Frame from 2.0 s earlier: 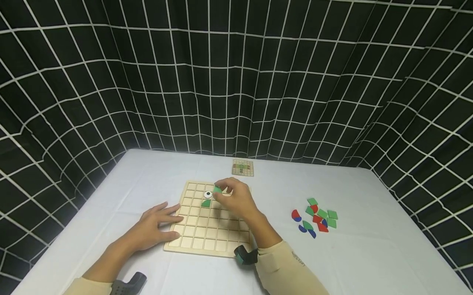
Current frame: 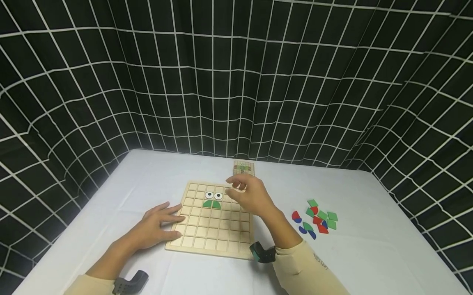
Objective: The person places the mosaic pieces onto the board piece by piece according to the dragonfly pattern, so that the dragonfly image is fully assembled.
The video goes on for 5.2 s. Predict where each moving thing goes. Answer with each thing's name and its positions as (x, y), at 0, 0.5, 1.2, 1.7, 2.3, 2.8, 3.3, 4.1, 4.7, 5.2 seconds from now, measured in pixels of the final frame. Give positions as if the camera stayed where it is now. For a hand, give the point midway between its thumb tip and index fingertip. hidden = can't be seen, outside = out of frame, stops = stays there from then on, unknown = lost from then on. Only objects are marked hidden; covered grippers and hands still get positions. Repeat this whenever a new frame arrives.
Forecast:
green quarter-circle mosaic piece: (310, 212) (310, 212) (310, 212) (310, 212) (308, 211) (305, 212) (305, 213) (304, 212) (305, 211) (298, 198)
right hand: (232, 187) (263, 188) (308, 196) (315, 201) (314, 214) (312, 214) (312, 214) (310, 214) (313, 213) (305, 202)

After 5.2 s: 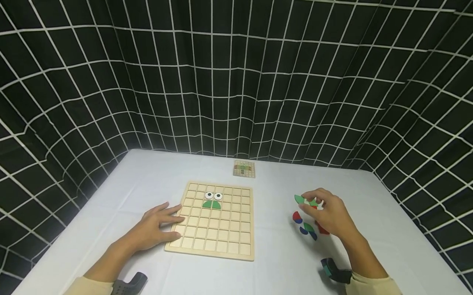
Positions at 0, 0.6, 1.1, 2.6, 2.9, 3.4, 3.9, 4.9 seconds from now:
green quarter-circle mosaic piece: (299, 199) (267, 194) (236, 193) (206, 211) stops
right hand: (306, 203) (274, 198) (243, 197) (211, 212) (212, 213) (211, 213) (210, 213) (236, 201)

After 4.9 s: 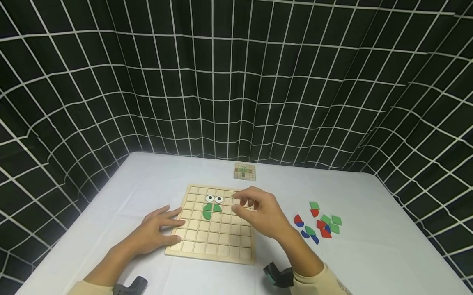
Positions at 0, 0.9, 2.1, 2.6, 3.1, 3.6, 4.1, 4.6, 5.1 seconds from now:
green quarter-circle mosaic piece: (310, 231) (310, 231) (310, 227) (308, 225) (309, 224) (312, 225) (310, 217) (295, 209) (263, 205)
right hand: (237, 204) (313, 212) (314, 226) (315, 224) (311, 226) (313, 226) (310, 217) (294, 210) (262, 207)

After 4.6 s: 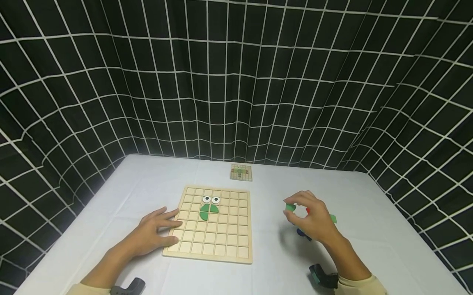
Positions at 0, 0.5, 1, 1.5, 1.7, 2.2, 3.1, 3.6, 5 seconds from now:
green quarter-circle mosaic piece: (290, 207) (259, 203) (234, 204) (215, 206) (214, 208) (215, 214) stops
right hand: (290, 208) (258, 205) (232, 204) (216, 206) (214, 208) (213, 215) (216, 216) (218, 215) (287, 187)

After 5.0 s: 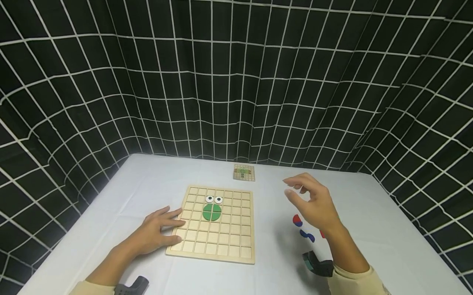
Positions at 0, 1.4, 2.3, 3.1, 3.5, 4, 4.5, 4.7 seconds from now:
green square mosaic piece: hidden (313, 204) (313, 204) (316, 199) (308, 189) (284, 185) (260, 186) (251, 187)
right hand: (290, 188) (320, 205) (321, 207) (324, 200) (315, 191) (292, 188) (268, 189) (259, 189)

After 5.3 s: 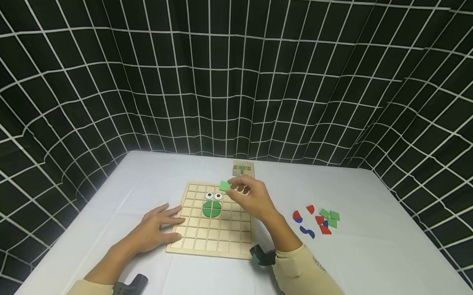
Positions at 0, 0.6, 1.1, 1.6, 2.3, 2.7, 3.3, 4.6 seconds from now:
green square mosaic piece: (225, 186) (207, 190) (199, 192) (198, 197) (197, 202) stops
right hand: (232, 188) (213, 191) (206, 193) (204, 198) (205, 201) (209, 202) (214, 202) (276, 182)

